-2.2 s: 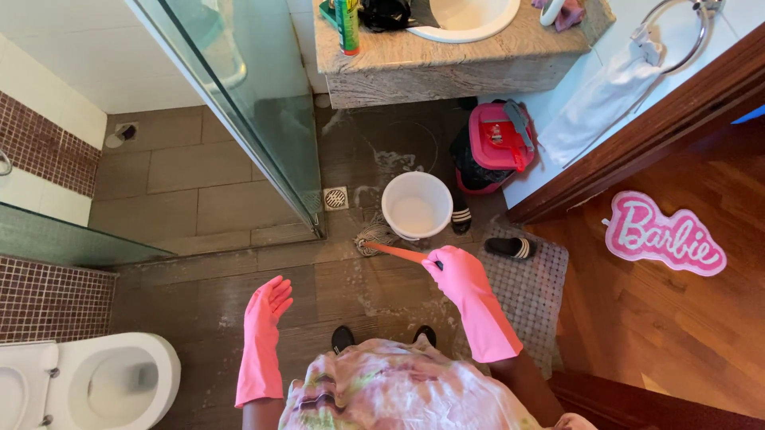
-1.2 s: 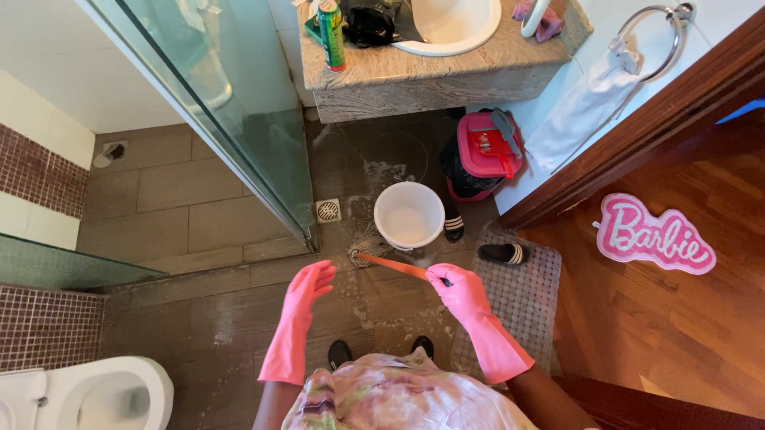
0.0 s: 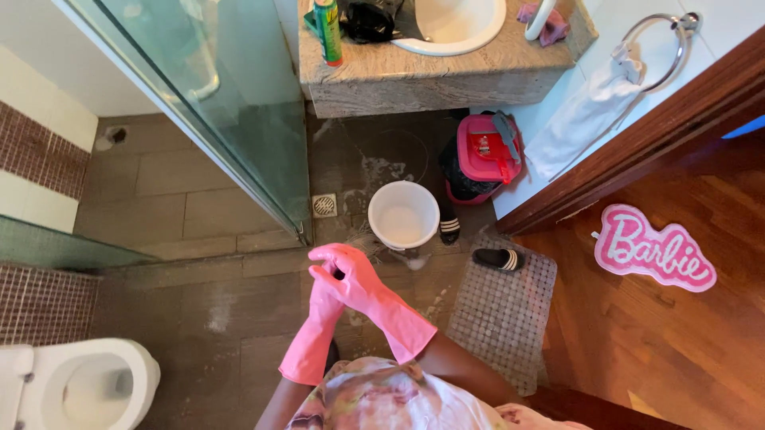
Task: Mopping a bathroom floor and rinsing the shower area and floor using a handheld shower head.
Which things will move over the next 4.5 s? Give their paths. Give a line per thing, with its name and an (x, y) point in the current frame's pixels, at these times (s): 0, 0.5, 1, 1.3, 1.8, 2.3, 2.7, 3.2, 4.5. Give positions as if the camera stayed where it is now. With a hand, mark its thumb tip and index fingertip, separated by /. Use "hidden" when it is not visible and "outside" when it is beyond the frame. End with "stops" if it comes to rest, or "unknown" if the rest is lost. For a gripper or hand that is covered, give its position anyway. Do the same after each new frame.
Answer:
string mop with orange handle: (339, 274) (352, 265) (352, 237) (343, 169) (384, 134) (398, 75) (365, 102) (356, 105) (335, 113)
left hand: (348, 275)/(348, 266) (352, 265)/(345, 279) (379, 266)/(360, 277) (345, 218)/(328, 218) (381, 116)/(375, 116) (399, 53)/(390, 57) (383, 81)/(376, 82) (381, 88)/(372, 93) (350, 98)/(343, 106)
right hand: (317, 270)/(318, 256) (342, 281)/(342, 251) (340, 238)/(338, 230) (346, 165)/(340, 160) (387, 156)/(390, 155) (398, 94)/(398, 97) (349, 116)/(354, 113) (355, 135)/(358, 130) (337, 142)/(341, 140)

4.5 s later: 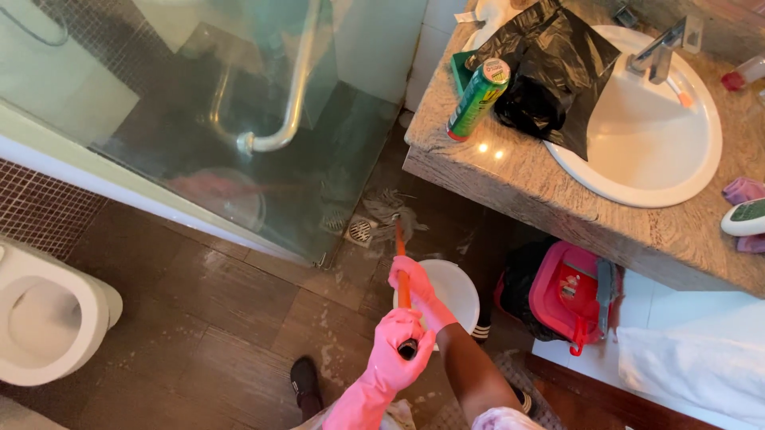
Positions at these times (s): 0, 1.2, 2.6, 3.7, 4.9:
string mop with orange handle: (403, 282) (375, 401) outside outside outside
left hand: (432, 334)/(418, 344) outside outside outside/(168, 416) outside
right hand: (389, 282)/(395, 282) (360, 377)/(373, 385) outside outside outside

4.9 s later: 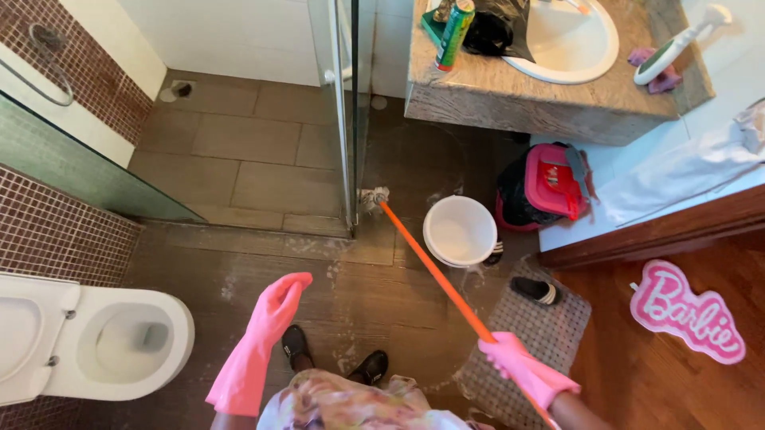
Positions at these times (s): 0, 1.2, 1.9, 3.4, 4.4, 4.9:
string mop with orange handle: (440, 277) (473, 308) (466, 266) (494, 245) (494, 253) (500, 242)
left hand: (299, 285)/(307, 278) (364, 253)/(370, 250) (409, 229)/(410, 226) (458, 219)/(459, 225) (466, 206)/(457, 216) (456, 187)/(473, 181)
right hand: (479, 344)/(482, 348) (521, 376)/(515, 366) (498, 308)/(498, 297) (549, 245)/(527, 262) (487, 225)/(470, 227) (484, 228)/(468, 229)

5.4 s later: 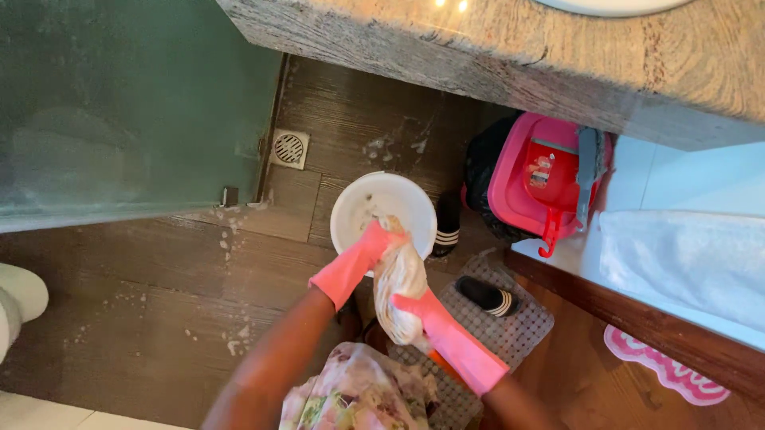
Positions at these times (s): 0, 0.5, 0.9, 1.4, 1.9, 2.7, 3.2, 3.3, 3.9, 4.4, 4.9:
string mop with orange handle: (412, 322) (390, 321) (394, 337) (430, 342) (420, 364) (463, 348) (450, 345) (444, 343) (409, 412) outside (437, 408)
left hand: (386, 228)/(392, 218) (386, 230)/(396, 225) (384, 229)/(394, 227) (339, 274)/(389, 228) (371, 260)/(386, 245) (403, 246)/(401, 222) (389, 246)/(379, 216) (389, 250)/(378, 219) (405, 328)/(392, 290) (429, 427)/(454, 383) (437, 284)/(427, 295)
right hand: (466, 307)/(444, 286) (399, 309)/(386, 277) (383, 323)/(376, 278) (432, 328)/(399, 297) (423, 367)/(385, 310) (362, 289)/(376, 273) (360, 292)/(385, 266) (364, 305)/(382, 269) (388, 384)/(370, 348) outside/(395, 412) (390, 367)/(387, 331)

